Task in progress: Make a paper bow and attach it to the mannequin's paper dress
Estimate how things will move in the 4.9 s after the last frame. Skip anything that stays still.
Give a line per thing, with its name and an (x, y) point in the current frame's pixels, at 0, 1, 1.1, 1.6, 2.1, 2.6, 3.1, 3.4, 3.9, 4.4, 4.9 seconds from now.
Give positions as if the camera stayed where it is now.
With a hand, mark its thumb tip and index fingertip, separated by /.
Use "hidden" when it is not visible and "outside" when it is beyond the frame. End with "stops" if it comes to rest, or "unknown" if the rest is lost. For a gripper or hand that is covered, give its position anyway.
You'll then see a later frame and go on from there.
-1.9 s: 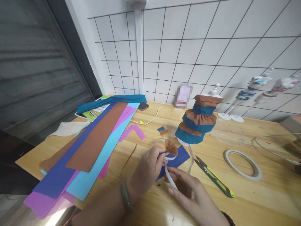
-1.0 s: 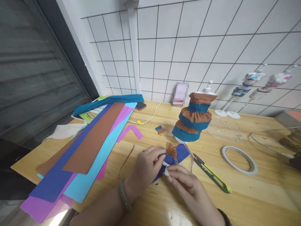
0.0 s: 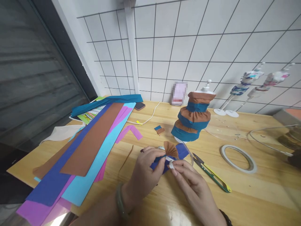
brown and teal pleated paper bow: (168, 153) (174, 157) (172, 155) (166, 149) (167, 150) (169, 153) (170, 155) (169, 153) (171, 156) (167, 153) (174, 161)
roll of white double-sided tape: (169, 158) (169, 156) (169, 158) (171, 162) (177, 182) (176, 181) (176, 184) (175, 182) (178, 189) (174, 191) (173, 183)
left hand: (162, 159)/(167, 157) (165, 162)/(170, 160) (164, 160)/(168, 158) (162, 154)/(163, 153) (164, 156)/(165, 154) (164, 158)/(165, 156) (170, 160)/(166, 159) (169, 158)/(165, 157) (167, 162)/(167, 159) (162, 158)/(164, 156) (167, 165)/(171, 163)
right hand: (173, 172)/(166, 168) (172, 170)/(165, 166) (172, 170)/(164, 165) (173, 174)/(167, 175) (174, 167)/(178, 173) (175, 173)/(171, 164) (178, 178)/(170, 172) (176, 178)/(167, 177) (177, 182)/(170, 185) (178, 182)/(176, 192) (171, 170)/(173, 176)

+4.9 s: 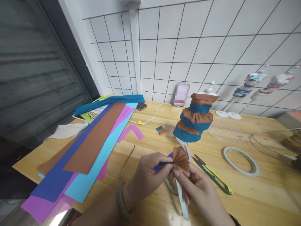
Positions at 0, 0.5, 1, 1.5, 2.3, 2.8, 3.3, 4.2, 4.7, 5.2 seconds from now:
brown and teal pleated paper bow: (176, 161) (169, 152) (172, 155) (178, 159) (179, 160) (179, 161) (180, 162) (180, 164) stops
roll of white double-sided tape: (175, 183) (172, 185) (175, 189) (176, 188) (177, 190) (177, 190) (177, 189) (180, 190) stops
left hand: (169, 165)/(173, 163) (169, 156)/(166, 153) (168, 161)/(170, 158) (169, 165)/(177, 161) (169, 167)/(175, 162) (169, 166)/(176, 164) (172, 167)/(177, 165) (172, 168)/(177, 165) (172, 167)/(173, 159) (177, 171)/(175, 169)
right hand: (173, 170)/(175, 175) (173, 172)/(175, 178) (176, 172)/(176, 177) (176, 170)/(174, 171) (177, 169)/(176, 172) (177, 170)/(175, 169) (178, 167)/(176, 164) (179, 167)/(174, 158) (177, 169)/(175, 166) (176, 172)/(175, 170)

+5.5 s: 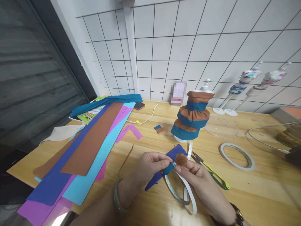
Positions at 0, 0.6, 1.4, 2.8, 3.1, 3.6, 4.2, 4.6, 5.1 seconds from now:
roll of white double-sided tape: (178, 189) (178, 188) (174, 188) (180, 182) (179, 180) (180, 179) (180, 181) (178, 182) (175, 178)
left hand: (171, 160)/(172, 163) (169, 169)/(179, 165) (165, 164)/(175, 163) (170, 164)/(177, 164) (170, 164)/(176, 164) (170, 165)/(172, 158) (167, 166)/(172, 162) (171, 163)/(169, 172) (170, 161)/(167, 170)

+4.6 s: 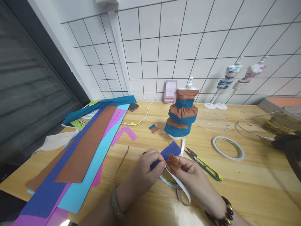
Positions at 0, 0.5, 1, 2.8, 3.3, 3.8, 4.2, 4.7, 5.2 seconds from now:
brown and teal pleated paper bow: (171, 163) (167, 159) (161, 152) (165, 160) (161, 158) (163, 164) (168, 176) (168, 181) (169, 181)
roll of white double-sided tape: (171, 179) (167, 176) (164, 170) hidden (155, 190) (158, 198) (160, 205) (161, 210) (163, 211)
yellow and green thread snips: (204, 165) (204, 165) (204, 165) hidden hidden hidden (192, 183) (188, 183) (188, 184)
left hand: (164, 162)/(162, 170) (162, 159)/(160, 168) (157, 152)/(156, 162) (159, 161)/(159, 168) (157, 158)/(154, 165) (161, 162)/(156, 169) (165, 172)/(162, 177) (165, 176)/(161, 181) (167, 174)/(163, 181)
right hand: (167, 165)/(168, 169) (166, 167)/(167, 169) (168, 168)/(171, 176) unknown

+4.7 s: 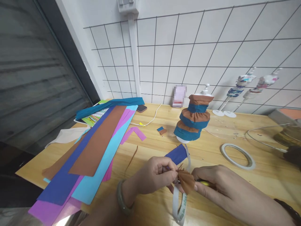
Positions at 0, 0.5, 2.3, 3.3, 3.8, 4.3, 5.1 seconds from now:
brown and teal pleated paper bow: (183, 180) (184, 179) (173, 153) (174, 164) (178, 168) (179, 170) (184, 169)
roll of white double-sided tape: (180, 203) (181, 205) (235, 185) (239, 186) stops
yellow and green thread snips: (203, 183) (203, 183) (238, 173) (194, 187) stops
left hand: (181, 174)/(175, 179) (182, 173)/(177, 179) (170, 152)/(170, 160) (172, 160)/(174, 169) (176, 166)/(177, 176) (176, 168)/(179, 176) (180, 164)/(181, 180)
right hand: (192, 185)/(197, 197) (191, 185)/(195, 197) (237, 175)/(231, 163) (174, 165)/(175, 170) (181, 179)/(174, 170) (179, 173)/(183, 175) (185, 170)/(182, 171)

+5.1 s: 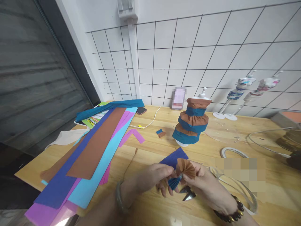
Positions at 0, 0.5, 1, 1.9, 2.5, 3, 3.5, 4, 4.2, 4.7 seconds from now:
brown and teal pleated paper bow: (181, 174) (178, 170) (173, 161) (170, 159) (171, 159) (171, 161) (170, 161) (168, 164) (169, 168) (168, 168)
left hand: (177, 169)/(178, 185) (175, 181)/(174, 176) (172, 171)/(171, 166) (170, 168)/(170, 162) (171, 168)/(172, 161) (170, 169)/(170, 164) (172, 163)/(171, 165) (172, 163)/(170, 163) (174, 169)/(174, 169) (174, 169)/(173, 167)
right hand: (182, 176)/(179, 176) (179, 170)/(176, 171) (176, 170)/(174, 161) (178, 165)/(177, 154) (178, 167)/(176, 153) (183, 166)/(178, 154) (184, 167)/(178, 154) (180, 170)/(173, 158) (180, 170)/(174, 157) (178, 167)/(176, 154)

